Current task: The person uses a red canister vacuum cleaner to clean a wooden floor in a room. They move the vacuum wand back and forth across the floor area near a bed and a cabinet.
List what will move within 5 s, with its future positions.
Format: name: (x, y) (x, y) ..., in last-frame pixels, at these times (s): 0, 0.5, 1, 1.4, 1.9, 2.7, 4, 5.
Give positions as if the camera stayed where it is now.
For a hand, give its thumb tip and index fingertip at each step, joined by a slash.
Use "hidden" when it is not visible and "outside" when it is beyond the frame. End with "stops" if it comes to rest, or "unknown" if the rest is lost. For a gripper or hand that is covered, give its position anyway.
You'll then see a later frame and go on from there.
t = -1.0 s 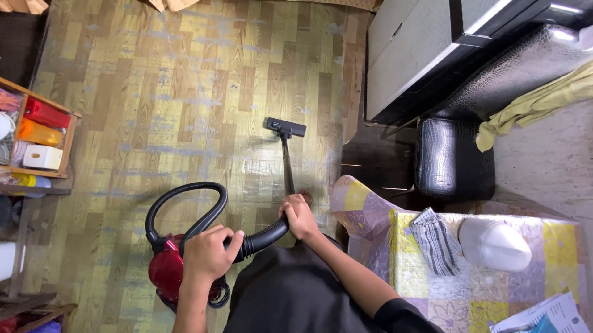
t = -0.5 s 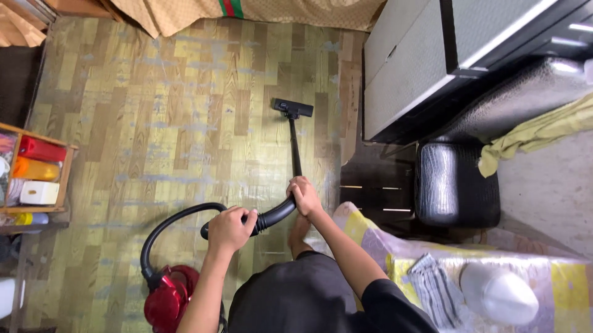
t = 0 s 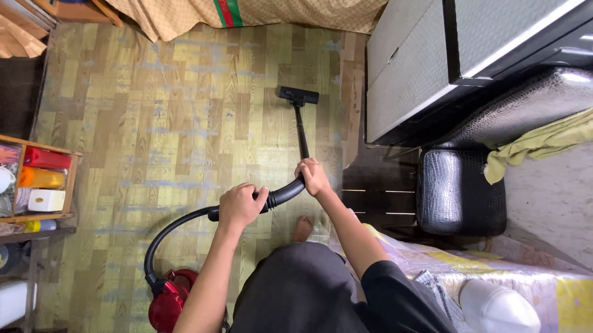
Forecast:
black vacuum wand with floor head and hose: (302, 141) (284, 214) (269, 277) (290, 243) (329, 155) (309, 229) (370, 132) (349, 199)
left hand: (266, 190)/(257, 201) (243, 278)/(232, 284) outside (235, 306)/(224, 316) (285, 202)/(272, 213) (261, 298)/(246, 292) (337, 174)/(325, 178) (297, 247)/(280, 264)
right hand: (300, 163)/(296, 177) (284, 239)/(280, 252) (262, 306)/(262, 318) (282, 271)/(280, 283) (321, 182)/(316, 194) (299, 260)/(294, 274) (364, 155)/(355, 166) (343, 225)/(332, 237)

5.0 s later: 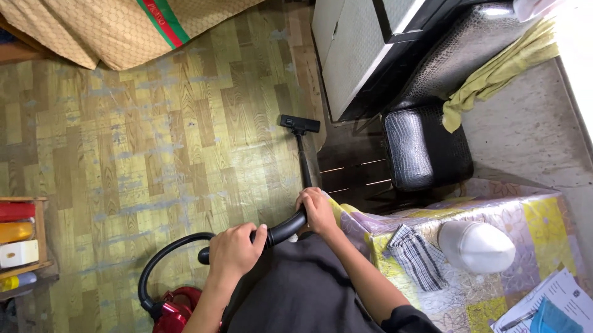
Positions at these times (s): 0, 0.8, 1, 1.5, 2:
black vacuum wand with floor head and hose: (305, 169) (322, 67) (320, 49) (306, 83) (280, 150)
left hand: (263, 226)/(250, 247) (308, 115)/(299, 131) (300, 86)/(296, 105) (287, 125)/(280, 141) (261, 212)/(242, 213)
right hand: (305, 196)/(299, 210) (331, 89)/(323, 105) (330, 63)/(319, 79) (309, 116)/(307, 122) (291, 180)/(281, 192)

